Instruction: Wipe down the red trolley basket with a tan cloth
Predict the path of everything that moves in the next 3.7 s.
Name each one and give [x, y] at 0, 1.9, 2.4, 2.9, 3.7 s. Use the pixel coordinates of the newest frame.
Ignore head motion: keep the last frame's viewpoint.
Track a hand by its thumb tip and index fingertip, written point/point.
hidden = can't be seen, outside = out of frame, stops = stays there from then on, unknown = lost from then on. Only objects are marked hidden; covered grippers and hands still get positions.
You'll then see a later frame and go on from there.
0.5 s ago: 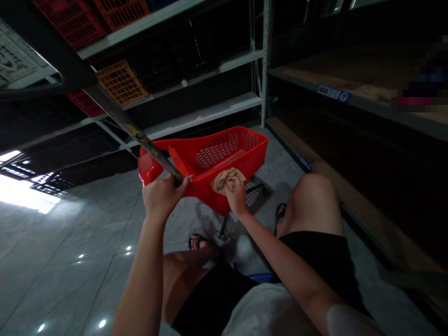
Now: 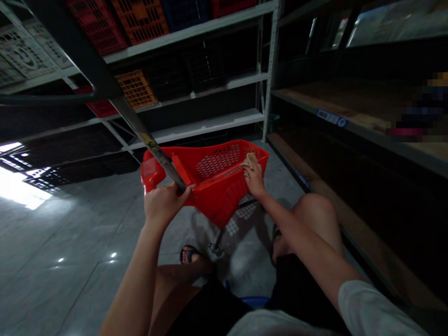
red plastic shopping trolley: [214, 175] [208, 166] [198, 166] [195, 172] [208, 177]
tan cloth: [251, 162] [224, 176] [221, 159] [223, 150] [261, 171]
left hand: [191, 187]/[176, 194] [209, 170]/[203, 175] [196, 175]/[199, 186] [218, 171]/[220, 179] [191, 170]/[195, 173]
right hand: [247, 175]/[239, 167] [218, 179]/[221, 171] [216, 153]/[217, 139] [218, 148]/[221, 134] [255, 177]/[251, 165]

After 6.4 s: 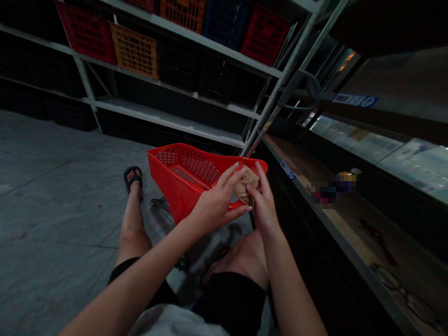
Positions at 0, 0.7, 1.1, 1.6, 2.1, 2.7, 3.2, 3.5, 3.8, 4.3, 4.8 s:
red plastic shopping trolley: [193, 177] [196, 176] [201, 173] [219, 174] [210, 178] [198, 183] [196, 182] [197, 183] [200, 184] [198, 184] [199, 180]
tan cloth: [245, 184] [228, 204] [222, 190] [237, 160] [240, 163] [215, 190] [222, 186] [205, 188] [176, 182] [229, 192] [210, 190]
left hand: [252, 210]/[245, 173] [226, 215]/[230, 193] [218, 194]/[229, 191] [237, 163]/[242, 164] [242, 167]/[243, 169] [221, 198]/[224, 193] [233, 196]/[237, 191] [207, 200]/[216, 190] [174, 200]/[190, 183] [223, 199]/[225, 189] [202, 198]/[208, 194]
right hand: [251, 182]/[255, 162] [235, 191]/[229, 204] [255, 187]/[250, 203] [267, 180]/[258, 191] [258, 170]/[254, 178] [244, 173]/[242, 177] [236, 182]/[230, 181] [241, 180]/[232, 181] [241, 179]/[233, 181] [242, 180]/[235, 182] [234, 178]/[229, 181]

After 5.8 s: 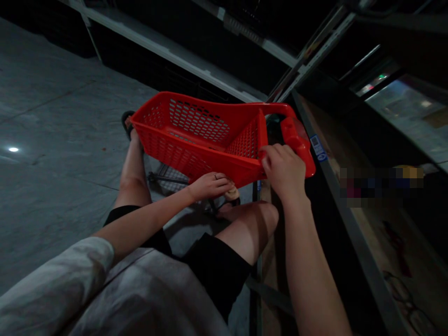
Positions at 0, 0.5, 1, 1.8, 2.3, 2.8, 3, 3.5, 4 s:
red plastic shopping trolley: [206, 140] [214, 127] [224, 121] [228, 116] [227, 116] [226, 117] [227, 119] [228, 119] [235, 108]
tan cloth: [230, 191] [221, 157] [205, 157] [205, 124] [191, 148] [184, 140] [179, 141] [182, 131] [210, 118]
left hand: [226, 189]/[231, 189] [213, 156]/[219, 152] [197, 158]/[201, 160] [202, 130]/[208, 129] [192, 149]/[192, 150] [181, 139]/[183, 143] [178, 135]/[178, 139] [178, 134]/[181, 137] [203, 120]/[207, 119]
right hand: [262, 156]/[256, 151] [238, 142]/[239, 144] [234, 136]/[232, 126] [229, 130]/[227, 124] [227, 132]/[227, 123] [228, 133]/[228, 123] [228, 133]/[228, 123] [229, 133]/[230, 123] [225, 127]/[227, 117]

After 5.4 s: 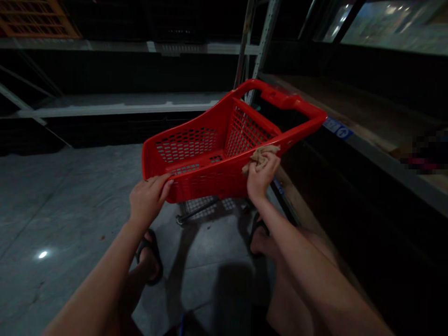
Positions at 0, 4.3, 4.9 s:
tan cloth: [261, 158] [241, 177] [247, 161]
left hand: [170, 183]/[170, 176] [200, 204]/[193, 194] [201, 197]/[194, 192]
right hand: [254, 165]/[257, 156] [243, 171]/[246, 170] [244, 159]/[249, 155]

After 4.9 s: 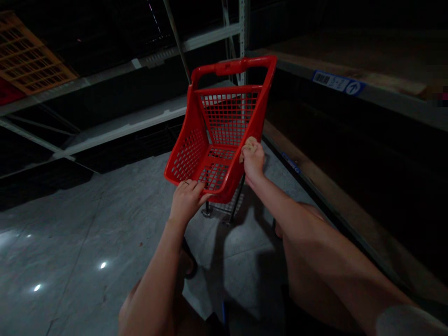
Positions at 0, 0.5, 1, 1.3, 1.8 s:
red plastic shopping trolley: [218, 145] [216, 149] [215, 143] [207, 146] [193, 140]
tan cloth: [249, 148] [245, 153] [240, 152] [241, 169] [227, 168]
left hand: [210, 192]/[204, 189] [201, 195]/[192, 196] [206, 185]/[197, 188] [202, 187]/[194, 191] [203, 181]/[196, 177]
right hand: [245, 147]/[249, 141] [238, 163]/[243, 154] [238, 165]/[239, 155] [233, 189]/[233, 178] [224, 181]/[225, 172]

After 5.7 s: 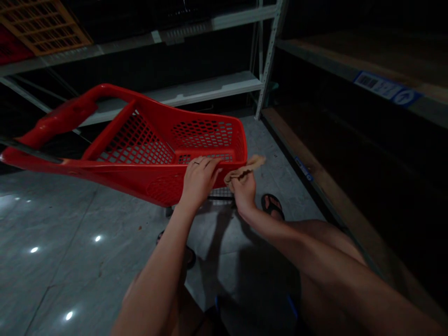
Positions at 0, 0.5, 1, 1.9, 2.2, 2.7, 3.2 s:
red plastic shopping trolley: [171, 154] [171, 158] [164, 163] [157, 168] stops
tan cloth: [244, 171] [241, 166] [226, 184] [223, 182] [222, 182] [234, 163] [229, 165]
left hand: [219, 168]/[222, 159] [187, 171]/[180, 166] [187, 171]/[184, 167] [190, 172]/[187, 168] [189, 172]/[186, 169] stops
right hand: [235, 177]/[238, 175] [237, 166]/[242, 163] [225, 181]/[230, 178] unknown

